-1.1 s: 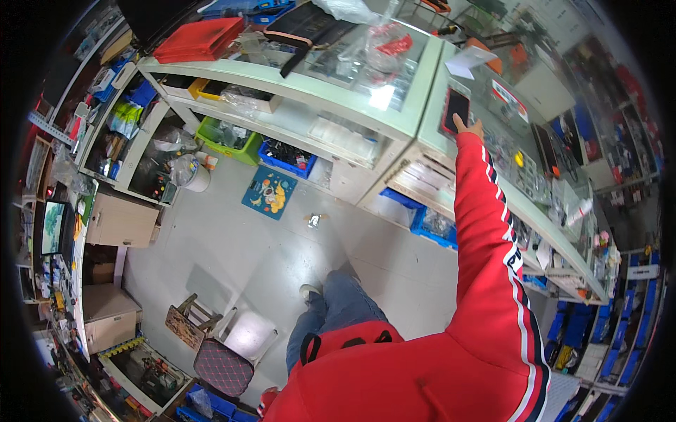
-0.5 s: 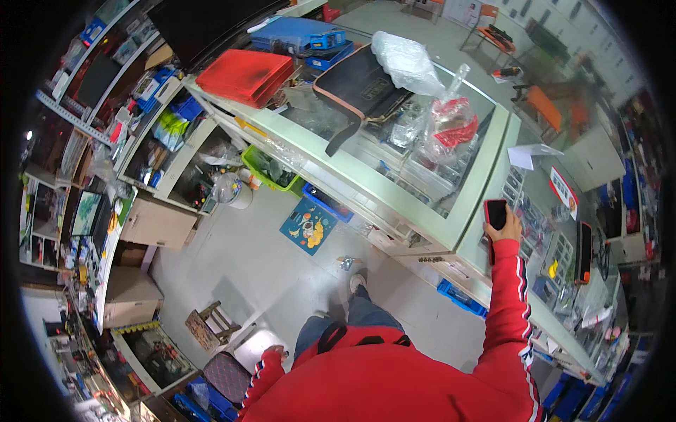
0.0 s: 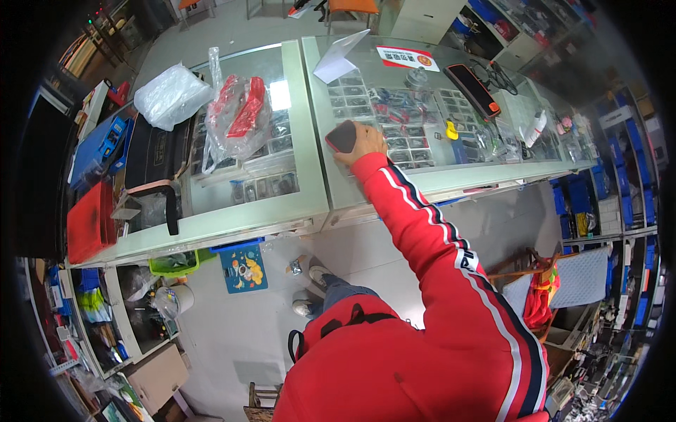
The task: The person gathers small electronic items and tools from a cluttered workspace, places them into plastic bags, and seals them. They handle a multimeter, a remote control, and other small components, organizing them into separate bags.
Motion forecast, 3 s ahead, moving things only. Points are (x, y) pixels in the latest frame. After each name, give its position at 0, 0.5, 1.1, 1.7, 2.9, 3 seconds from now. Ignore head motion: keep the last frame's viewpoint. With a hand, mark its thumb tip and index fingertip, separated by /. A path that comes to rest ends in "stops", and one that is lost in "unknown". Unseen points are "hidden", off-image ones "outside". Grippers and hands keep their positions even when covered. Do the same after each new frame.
stool with black and red quilted seat: outside outside outside (315, 415) outside outside
left hand: (281, 370)/(284, 370) (277, 371)/(279, 371) (323, 383)/(325, 382) (367, 403)/(365, 389) outside outside
right hand: (339, 156)/(356, 122) (345, 151)/(359, 122) (221, 209)/(209, 188) outside/(286, 414) (182, 420)/(186, 414) (183, 418)/(184, 410)

